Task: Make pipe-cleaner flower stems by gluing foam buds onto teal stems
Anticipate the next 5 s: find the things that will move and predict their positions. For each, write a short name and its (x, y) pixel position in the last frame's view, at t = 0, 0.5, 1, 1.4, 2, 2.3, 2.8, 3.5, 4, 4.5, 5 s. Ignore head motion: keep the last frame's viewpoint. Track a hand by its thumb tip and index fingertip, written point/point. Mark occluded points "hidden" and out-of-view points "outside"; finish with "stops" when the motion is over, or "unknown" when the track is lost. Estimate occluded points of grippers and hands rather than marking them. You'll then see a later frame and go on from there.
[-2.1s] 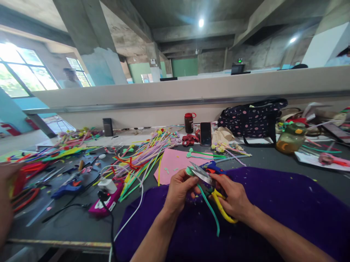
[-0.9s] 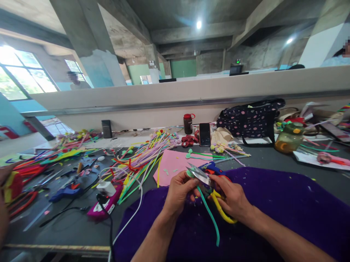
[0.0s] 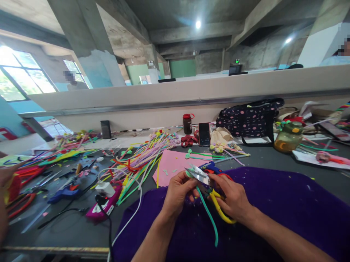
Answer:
teal pipe-cleaner stem with mint bud: (207, 207) (206, 208) (205, 208) (206, 208) (206, 208) (200, 205) (198, 205) (200, 209) (205, 202) (212, 211) (212, 210)
left hand: (198, 180)/(197, 180) (198, 180)/(197, 181) (198, 180)/(197, 181) (198, 180)/(197, 181) (196, 179)/(196, 181) (192, 176)/(192, 180) (190, 176)/(193, 177) (192, 176)/(195, 181) stops

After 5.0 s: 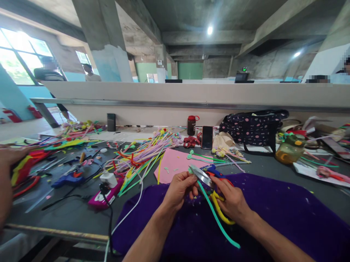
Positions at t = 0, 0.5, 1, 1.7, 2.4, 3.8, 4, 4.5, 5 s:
teal pipe-cleaner stem with mint bud: (212, 209) (211, 208) (200, 203) (203, 205) (202, 198) (192, 201) (180, 207) (183, 206) (183, 205)
scissors with red and yellow handles: (214, 190) (215, 191) (218, 189) (217, 189) (220, 187) (223, 191) (231, 186) (261, 197) hidden
left hand: (198, 177)/(198, 183) (197, 176)/(197, 182) (194, 173)/(197, 176) (195, 174)/(199, 176) (198, 176)/(201, 177) (189, 176)/(188, 177) (185, 170)/(187, 173) (187, 174)/(190, 178) (193, 180)/(194, 184)
right hand: (216, 196)/(212, 178) (217, 196)/(211, 179) (215, 194)/(214, 176) (214, 195)/(213, 177) (216, 193)/(215, 176) (218, 196)/(216, 177) (228, 192)/(224, 176) (266, 202)/(260, 190) unknown

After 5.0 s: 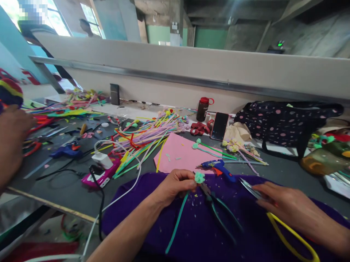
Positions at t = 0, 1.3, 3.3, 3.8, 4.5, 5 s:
teal pipe-cleaner stem with mint bud: (180, 213) (177, 218) (177, 204) (178, 200) (179, 212) (181, 219)
left hand: (197, 183)/(197, 186) (198, 186)/(195, 192) (188, 170)/(187, 172) (184, 168)/(184, 168) (193, 175)/(195, 182) (198, 180)/(199, 191)

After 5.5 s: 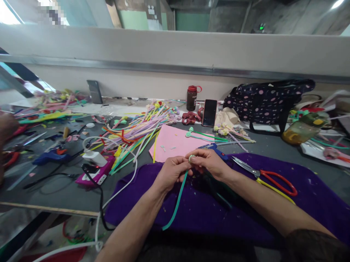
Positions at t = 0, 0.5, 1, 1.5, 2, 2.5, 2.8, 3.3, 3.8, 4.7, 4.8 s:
teal pipe-cleaner stem with mint bud: (179, 196) (183, 193) (179, 194) (178, 194) (176, 191) (177, 196) (177, 197) (168, 198) (168, 201) (178, 199) (177, 200)
left hand: (193, 163)/(191, 169) (190, 160)/(193, 168) (191, 163)/(190, 165) (190, 164)/(189, 167) (189, 161)/(186, 165) (194, 169)/(194, 169) (194, 170)/(193, 172) (191, 163)/(190, 174) (194, 167)/(189, 169) (192, 171)/(192, 171) (192, 170)/(192, 171)
right hand: (191, 160)/(187, 159) (193, 156)/(190, 157) (192, 156)/(191, 160) (192, 157)/(187, 157) (199, 146)/(190, 152) (195, 181)/(186, 162) (195, 174)/(189, 165) (194, 162)/(191, 162) (195, 162)/(188, 161) (194, 174)/(190, 167) (194, 174)/(190, 167)

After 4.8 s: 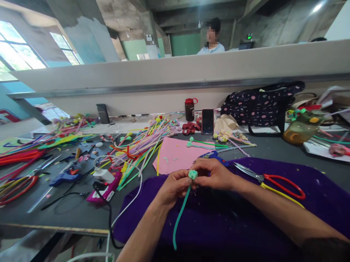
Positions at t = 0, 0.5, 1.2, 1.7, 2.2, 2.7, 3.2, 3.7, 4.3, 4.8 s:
teal pipe-cleaner stem with mint bud: (181, 210) (181, 211) (178, 211) (176, 214) (184, 211) (191, 207) (194, 200) (197, 201) (195, 200) (199, 197)
left hand: (193, 180)/(194, 180) (194, 182)/(193, 181) (192, 177)/(194, 185) (195, 179)/(197, 177) (193, 179)/(196, 180) (193, 176)/(192, 165) (194, 176)/(191, 169) (195, 176)/(191, 170) (191, 172)/(192, 171) (188, 169)/(188, 174)
right hand: (195, 183)/(191, 176) (195, 187)/(190, 175) (196, 176)/(189, 176) (194, 177)/(188, 177) (197, 163)/(191, 162) (192, 174)/(194, 177) stops

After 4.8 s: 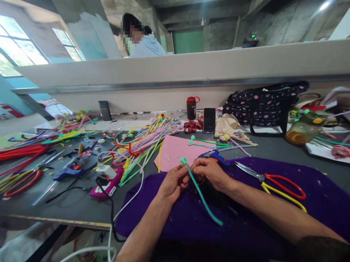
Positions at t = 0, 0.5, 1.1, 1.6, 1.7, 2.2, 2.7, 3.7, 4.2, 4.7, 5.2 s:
teal pipe-cleaner stem with mint bud: (200, 194) (195, 192) (201, 195) (201, 203) (199, 201) (186, 188) (146, 197) (165, 188) (162, 191) (163, 186) (163, 186)
left hand: (189, 167)/(189, 171) (188, 169)/(188, 168) (188, 170)/(186, 172) (188, 171)/(187, 175) (186, 169)/(186, 173) (171, 164)/(169, 169) (141, 160)/(145, 161) (168, 157)/(169, 164) stops
right hand: (195, 172)/(194, 173) (193, 176)/(196, 183) (190, 180)/(192, 186) (187, 182)/(189, 191) (187, 184)/(189, 192) (202, 208)/(207, 219) (200, 194)/(202, 199) unknown

